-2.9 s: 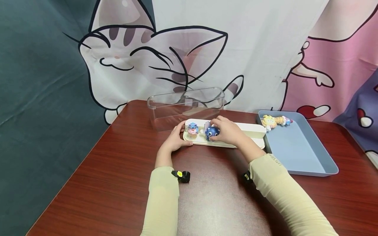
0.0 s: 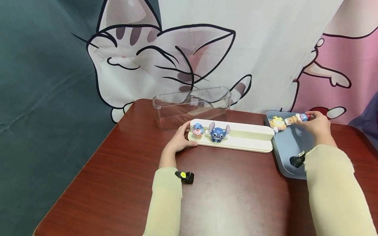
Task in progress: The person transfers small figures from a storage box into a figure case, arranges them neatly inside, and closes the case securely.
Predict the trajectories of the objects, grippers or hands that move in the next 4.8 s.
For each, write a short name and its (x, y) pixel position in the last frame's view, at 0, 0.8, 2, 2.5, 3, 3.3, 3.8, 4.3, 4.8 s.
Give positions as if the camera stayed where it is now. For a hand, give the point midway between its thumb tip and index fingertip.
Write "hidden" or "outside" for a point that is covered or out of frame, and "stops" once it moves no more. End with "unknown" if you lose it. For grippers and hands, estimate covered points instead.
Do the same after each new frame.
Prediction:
ice cream cone figure with red top: (298, 119) (303, 112) (297, 106) (291, 106) (286, 109) (283, 110) (276, 111) (269, 112) (263, 115)
right hand: (304, 118) (307, 111) (302, 103) (295, 103) (291, 106) (288, 107) (281, 108) (274, 108) (269, 112)

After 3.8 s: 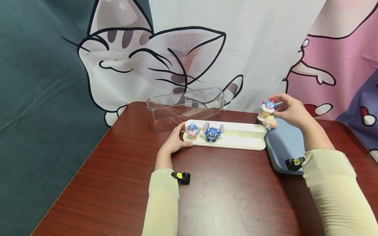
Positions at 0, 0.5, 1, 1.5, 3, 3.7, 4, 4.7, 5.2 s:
ice cream cone figure with red top: (267, 109) (261, 111) (256, 113) (250, 115) (240, 126) (235, 131) stops
right hand: (272, 107) (266, 107) (260, 110) (254, 112) (243, 123) (239, 129) stops

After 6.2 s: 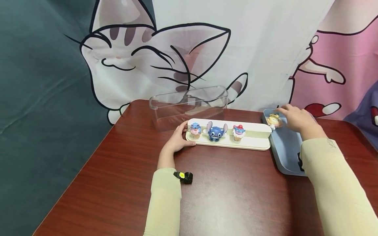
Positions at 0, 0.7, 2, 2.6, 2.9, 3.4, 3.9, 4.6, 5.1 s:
yellow figure with white hat: (274, 121) (272, 122) (282, 121) (287, 113) (285, 111) (285, 113) (282, 114) (279, 116) (272, 116)
right hand: (279, 118) (272, 120) (288, 123) (292, 117) (291, 113) (290, 116) (288, 117) (285, 118) (277, 116)

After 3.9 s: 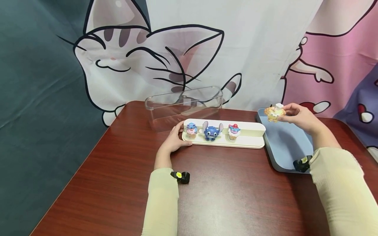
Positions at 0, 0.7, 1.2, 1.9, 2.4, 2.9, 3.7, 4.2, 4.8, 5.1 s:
yellow figure with white hat: (275, 113) (272, 114) (266, 115) (261, 120) (257, 125) (253, 131) (251, 134) stops
right hand: (281, 115) (278, 116) (270, 115) (265, 123) (261, 126) (258, 133) (256, 135) (257, 136) (259, 136) (260, 132)

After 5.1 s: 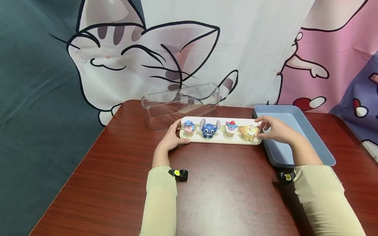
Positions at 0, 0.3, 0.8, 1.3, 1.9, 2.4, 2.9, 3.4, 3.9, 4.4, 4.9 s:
clear plastic case cover: (181, 105) (181, 105) (181, 105) (180, 107) (180, 103) (181, 90) (200, 87) (228, 99) (230, 107) (228, 111) (226, 113)
left hand: (185, 130) (183, 129) (141, 107) (153, 110) (151, 106) (150, 94) (162, 88) (184, 92) (190, 102) (189, 103) (187, 105)
right hand: (257, 129) (276, 118) (296, 117) (300, 117) (303, 116) (303, 114) (288, 109) (283, 100) (282, 104) (279, 107) (275, 111)

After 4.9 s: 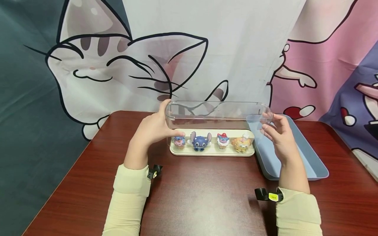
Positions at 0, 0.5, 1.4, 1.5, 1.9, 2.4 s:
clear plastic case cover: (217, 125) (217, 126) (215, 129) stops
left hand: (176, 116) (177, 118) (173, 126) (173, 127) stops
right hand: (267, 121) (267, 123) (262, 126) (261, 126) (260, 128) (259, 130)

